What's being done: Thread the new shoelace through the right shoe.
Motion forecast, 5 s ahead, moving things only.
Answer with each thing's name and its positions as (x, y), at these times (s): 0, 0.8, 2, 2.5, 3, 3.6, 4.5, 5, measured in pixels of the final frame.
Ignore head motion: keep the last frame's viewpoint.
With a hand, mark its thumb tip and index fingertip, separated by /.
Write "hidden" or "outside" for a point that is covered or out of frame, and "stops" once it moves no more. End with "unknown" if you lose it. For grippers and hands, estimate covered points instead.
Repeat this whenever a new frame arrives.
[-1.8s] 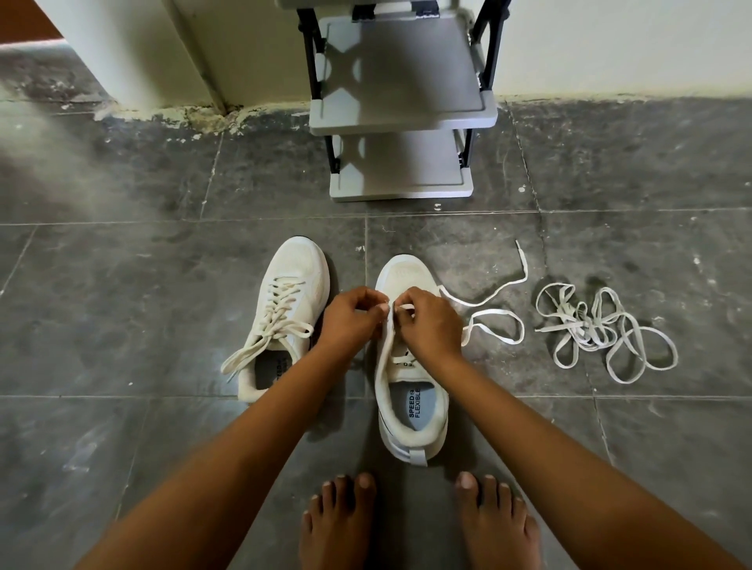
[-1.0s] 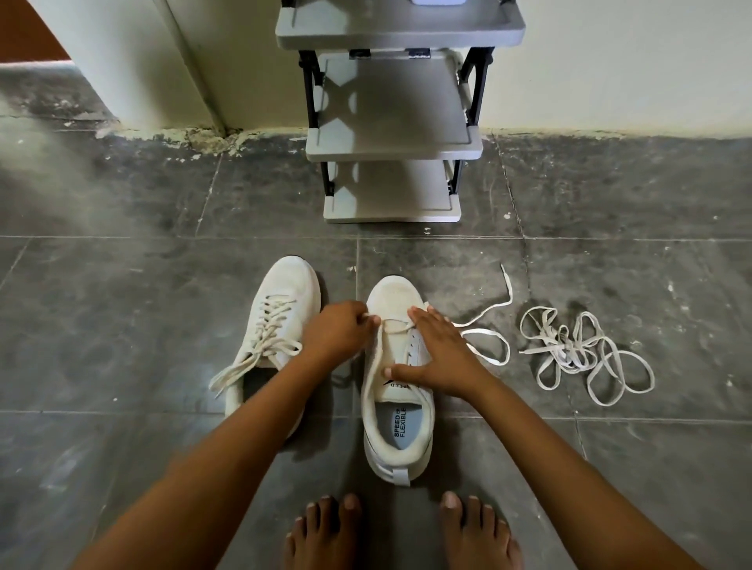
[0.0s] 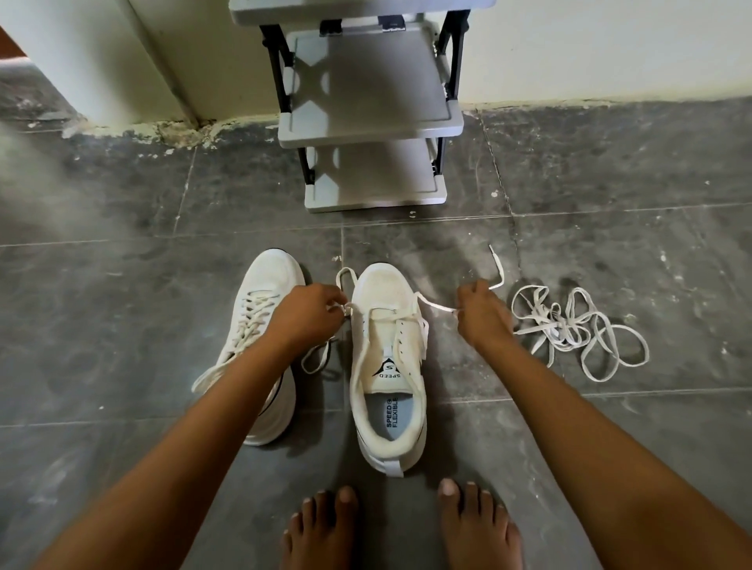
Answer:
white shoelace: (390, 313) (397, 291) (381, 301) (345, 286) (341, 287) (343, 284) (343, 287) (405, 309)
left hand: (337, 302)/(347, 295) (396, 287)/(401, 297) (398, 296)/(402, 299) (389, 308)/(386, 314) (396, 311)/(402, 316) (398, 318)/(402, 317) (392, 308)/(401, 305) (369, 333)/(364, 333)
right hand: (467, 310)/(464, 292) (409, 279)/(408, 278) (415, 286)/(417, 280) (398, 329)/(406, 309) (406, 326)/(408, 306) (413, 318)/(407, 304) (410, 315)/(407, 309) (463, 252)/(445, 248)

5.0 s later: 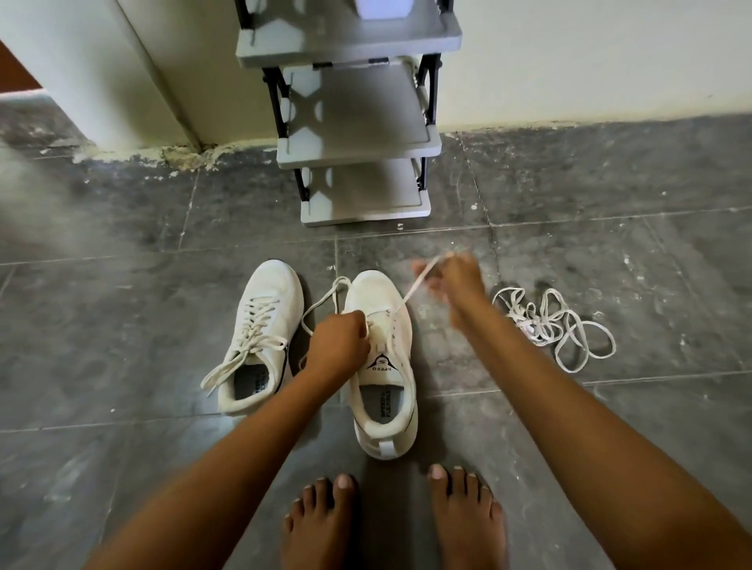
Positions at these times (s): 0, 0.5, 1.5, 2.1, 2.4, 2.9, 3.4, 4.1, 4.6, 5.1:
white shoelace: (394, 310) (379, 313) (361, 315) (364, 312) (365, 313) (372, 312) (370, 314) outside outside outside
left hand: (362, 333)/(357, 333) (360, 335)/(355, 333) (312, 313)/(321, 305) (320, 292)/(325, 287) (302, 308)/(305, 311) (316, 316)/(316, 317) (290, 236)/(303, 223) unknown
right hand: (443, 258)/(427, 255) (394, 307)/(403, 308) (371, 325)/(383, 321) (382, 329)/(388, 299) (376, 330)/(391, 300) (374, 329)/(389, 302) (411, 220)/(387, 235) unknown

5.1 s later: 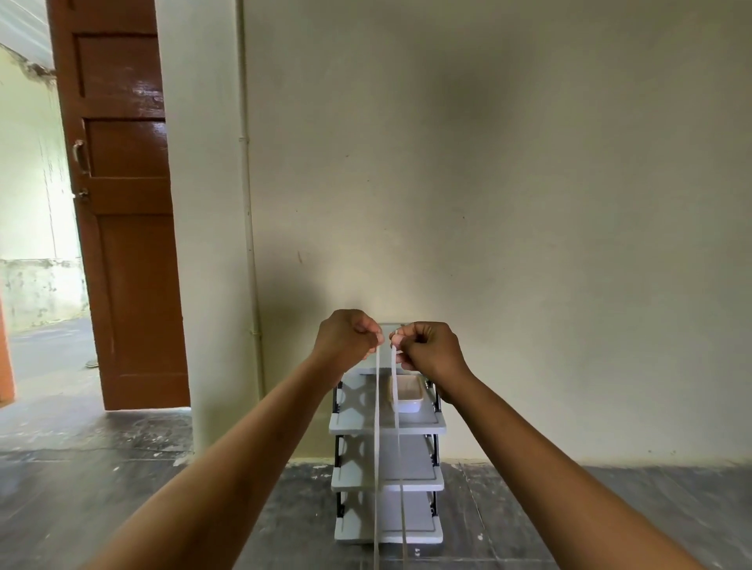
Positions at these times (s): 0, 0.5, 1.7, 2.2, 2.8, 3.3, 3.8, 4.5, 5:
white shoelace: (387, 452) outside outside outside outside outside outside outside outside
left hand: (375, 336)/(380, 337) (349, 429)/(353, 428) outside outside outside outside outside outside outside
right hand: (397, 339)/(393, 342) (362, 471)/(351, 469) outside outside outside outside outside outside outside

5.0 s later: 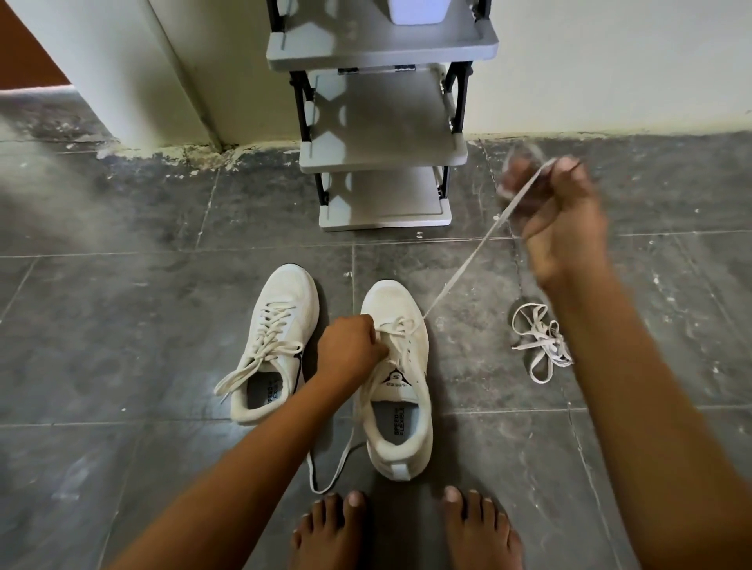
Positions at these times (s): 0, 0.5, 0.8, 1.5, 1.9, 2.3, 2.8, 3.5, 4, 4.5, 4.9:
white shoelace: (408, 328) (400, 331) (392, 332) (385, 343) (367, 330) (407, 333) (402, 356) (386, 340) (388, 332) stops
left hand: (380, 342)/(369, 339) (381, 339)/(371, 340) (366, 323)/(352, 338) (327, 403)/(333, 392) (363, 310)/(354, 297) (378, 321)/(361, 320) (374, 335)/(372, 340) (368, 336)/(377, 340) (365, 328)/(366, 331) (315, 228)/(322, 244) (364, 280)/(370, 301)
right hand: (469, 449)/(471, 449) (420, 321)/(428, 335) (426, 330)/(433, 315) (401, 325)/(399, 318) (370, 304)/(358, 299) (478, 207)/(468, 210) (399, 336)/(394, 335) (383, 328)/(382, 331) (382, 336)/(392, 313) (387, 376)/(406, 310) (389, 399)/(406, 315)

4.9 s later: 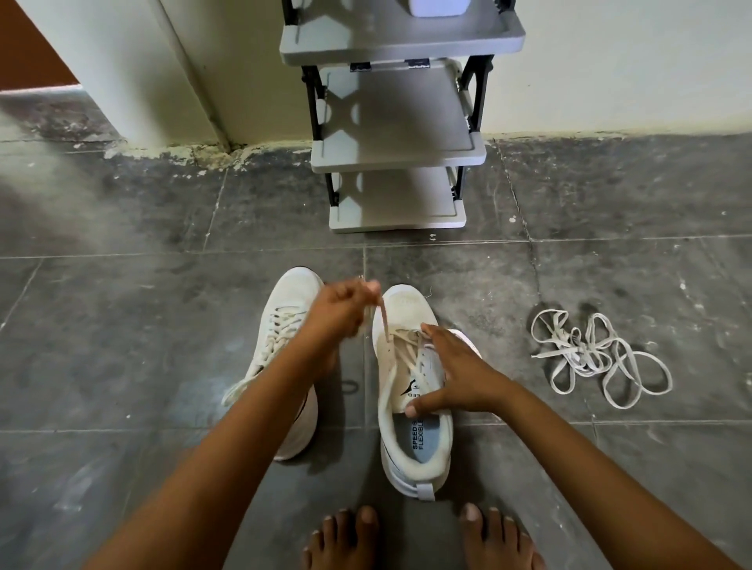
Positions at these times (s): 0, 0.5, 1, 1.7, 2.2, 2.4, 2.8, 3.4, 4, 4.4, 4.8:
white shoelace: (399, 336) (405, 340) (393, 341) (392, 333) (399, 334) (413, 335) (429, 345) (428, 342) (421, 341) (458, 337) (426, 343)
left hand: (379, 285)/(386, 306) (386, 341)/(372, 332) (340, 206)/(350, 223) (364, 293)/(361, 301) (357, 299)/(373, 294) (405, 330)/(402, 324) (422, 336)/(419, 335) (418, 346)/(427, 343) (400, 360)/(381, 346) (400, 360)/(382, 349) (385, 359)/(378, 363)
right hand: (405, 410)/(421, 321) (401, 406)/(423, 319) (399, 407)/(421, 319) (397, 404)/(421, 320) (401, 378)/(427, 324) (406, 365)/(427, 341) (448, 356)/(428, 344) (430, 346)/(428, 345) (459, 327)/(457, 332) (507, 220)/(505, 231) (440, 330)/(444, 340)

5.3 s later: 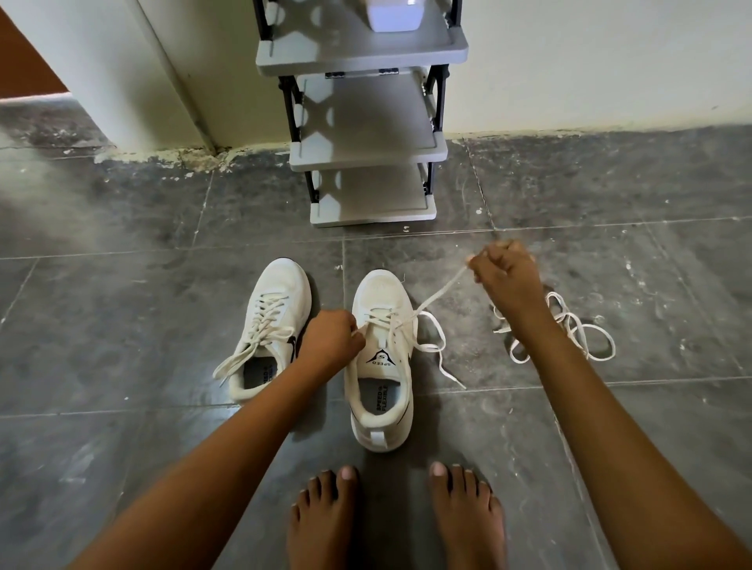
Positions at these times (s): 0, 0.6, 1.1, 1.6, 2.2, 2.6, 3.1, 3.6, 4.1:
white shoelace: (415, 314) (419, 348) (416, 331) (399, 331) (386, 346) (376, 327) (372, 325) (378, 324) (380, 323)
left hand: (357, 333)/(349, 340) (358, 333)/(346, 340) (360, 332)/(349, 340) (354, 335)/(361, 331) (353, 339)/(362, 330) (352, 336)/(364, 326) (355, 328)/(365, 325) (344, 308)/(349, 312) (368, 400)/(360, 374)
right hand: (474, 256)/(477, 276) (445, 371)/(448, 368) (448, 288)/(442, 283) (403, 312)/(405, 314) (375, 323)/(370, 320) (381, 322)/(379, 325) (373, 321)/(372, 325) (370, 338)/(381, 302) (368, 356)/(386, 302)

